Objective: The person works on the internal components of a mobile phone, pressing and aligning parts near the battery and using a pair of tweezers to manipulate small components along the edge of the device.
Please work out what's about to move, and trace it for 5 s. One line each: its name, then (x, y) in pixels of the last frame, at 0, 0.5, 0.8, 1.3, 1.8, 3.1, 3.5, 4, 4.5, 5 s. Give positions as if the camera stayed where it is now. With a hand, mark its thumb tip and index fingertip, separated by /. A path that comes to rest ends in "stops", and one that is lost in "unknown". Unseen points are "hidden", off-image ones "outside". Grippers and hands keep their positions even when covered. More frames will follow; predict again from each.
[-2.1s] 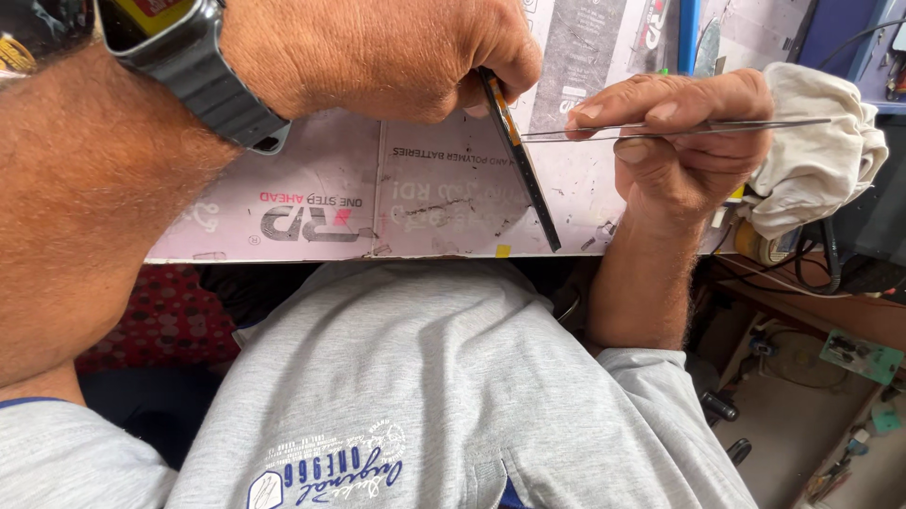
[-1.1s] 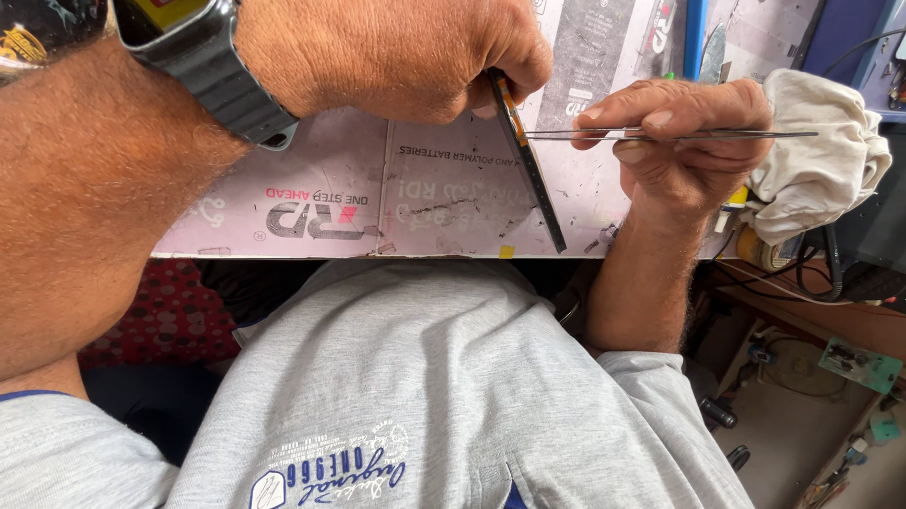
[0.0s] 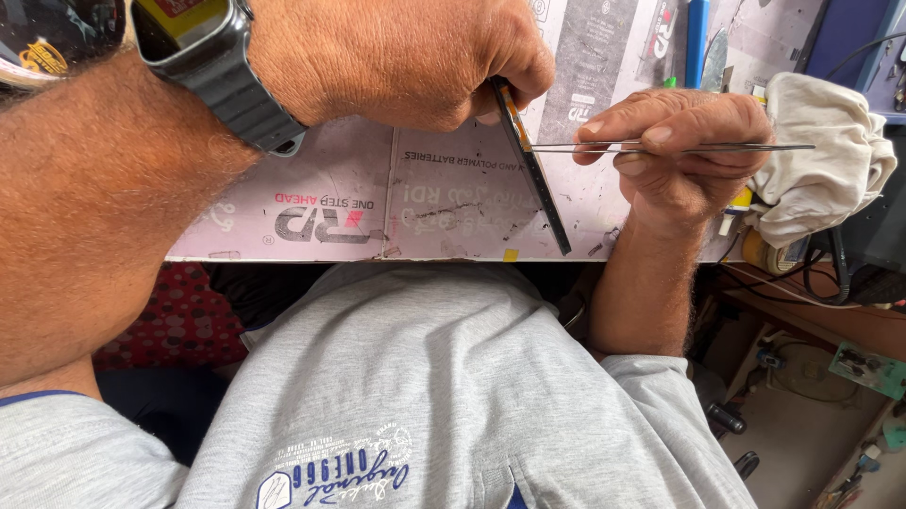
metal tweezers: (674, 147) (669, 142) (668, 145) (666, 144) (663, 149) (657, 155) (652, 153) (687, 144) (698, 129) (678, 136)
left hand: (492, 104)/(478, 107) (492, 104)/(480, 104) (485, 104)/(475, 105) (484, 107)/(478, 109) (476, 109)/(471, 111) (490, 109)/(481, 113) (499, 108)/(496, 104) (506, 121)/(531, 107) (489, 120)/(492, 114) (497, 115)/(501, 102)
right hand: (636, 162)/(656, 140) (631, 157)/(653, 136) (630, 159)/(652, 138) (628, 162)/(651, 137) (628, 168)/(650, 139) (622, 173)/(650, 147) (624, 167)/(647, 142) (669, 151)/(708, 116) (645, 151)/(673, 122) (606, 150)/(647, 120)

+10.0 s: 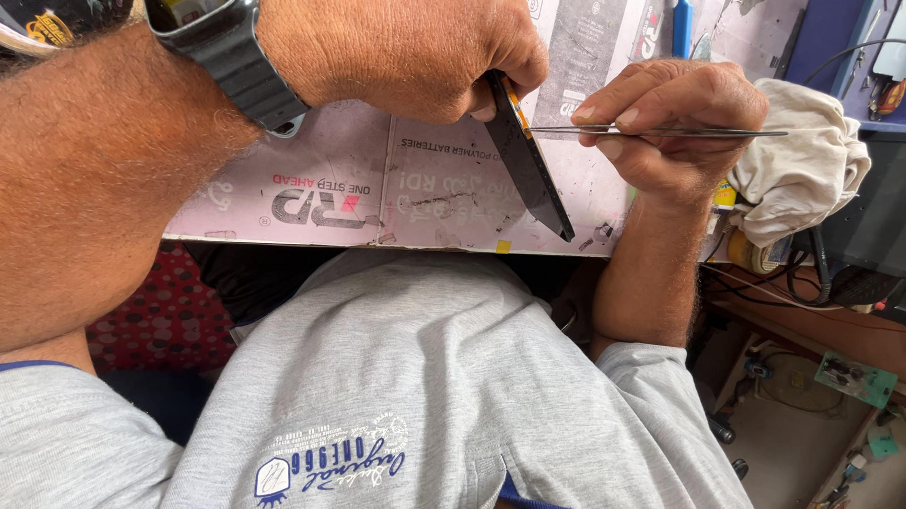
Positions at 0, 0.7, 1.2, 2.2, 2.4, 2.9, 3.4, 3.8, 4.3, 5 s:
opened black smartphone: (524, 151) (528, 160) (507, 136) (487, 72) (468, 49) (478, 55) stops
metal tweezers: (658, 131) (686, 116) (630, 87) (584, 47) stops
left hand: (497, 112)/(521, 89) (487, 109)/(495, 102) (470, 83)/(483, 82) (429, 48)/(463, 39) (421, 65)/(454, 43) (413, 112)/(387, 104) (340, 107)/(312, 153) (338, 106)/(310, 156) (401, 146)/(396, 121) (414, 181)/(420, 119)
right hand: (599, 135)/(636, 121) (689, 119)/(691, 88) (640, 78)/(640, 73) (441, 134)/(524, 62) (423, 88)/(527, 20) (540, 99)/(556, 115) (562, 122)/(581, 126) (557, 130)/(578, 128) (537, 96)/(555, 111) (473, 150)/(536, 71)

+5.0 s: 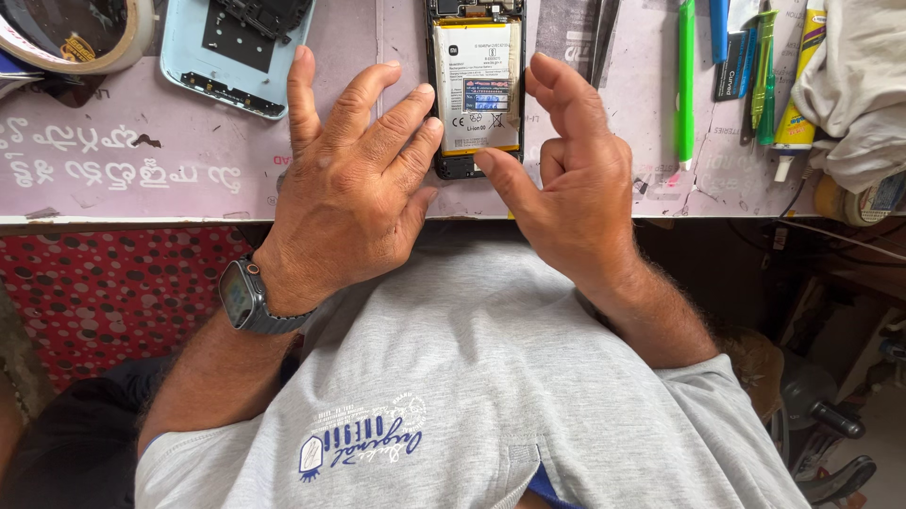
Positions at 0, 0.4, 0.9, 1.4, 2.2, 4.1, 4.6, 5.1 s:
opened black smartphone: (477, 59) (492, 74) (558, 59) (515, 44) (502, 49) (499, 87) (497, 76) (502, 93)
left hand: (431, 190)/(429, 130) (433, 202)/(440, 139) (482, 17)/outside (487, 29)/outside (447, 10)/outside unknown
right hand: (485, 154)/(541, 65) (508, 109)/(529, 32) (585, 122)/(586, 85) (542, 86)/(542, 47) (529, 84)/(529, 39) (537, 94)/(540, 52) (482, 164)/(539, 13) (533, 107)/(535, 59)

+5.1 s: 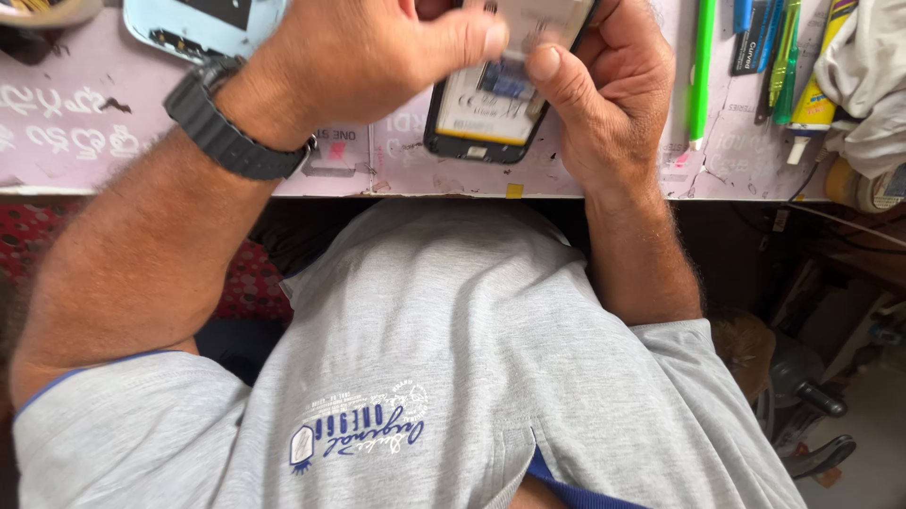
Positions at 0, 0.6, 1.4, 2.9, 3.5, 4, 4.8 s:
opened black smartphone: (510, 49) (541, 49) (514, 53) (520, 46) stops
left hand: (475, 38)/(450, 32) (501, 49)/outside (500, 24)/(485, 33) (490, 28)/(481, 26) (490, 33)/(485, 28) (485, 37)/(483, 18) (486, 36)/(478, 24)
right hand: (546, 66)/(550, 10) (569, 49)/outside (569, 62)/outside (561, 59)/(577, 7) (560, 61)/(573, 14) (560, 63)/(574, 7) (554, 59)/outside

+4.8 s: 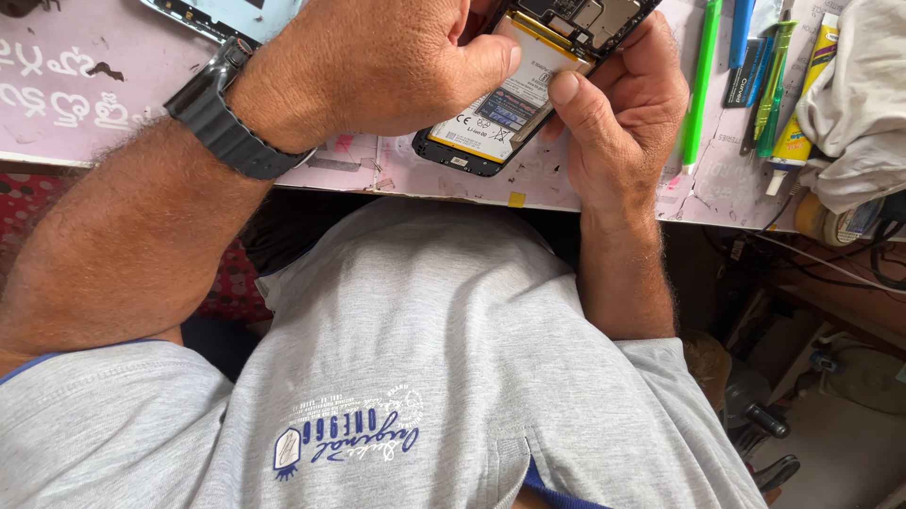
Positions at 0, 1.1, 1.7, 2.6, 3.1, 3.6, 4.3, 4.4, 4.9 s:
left hand: (508, 52)/(499, 40) (503, 53)/(488, 51) (503, 54)/(485, 55) (502, 63)/(484, 61) (500, 66)/(489, 53) (502, 63)/(484, 58) (501, 65)/(481, 66) (499, 69)/(478, 66) (480, 66)/outside

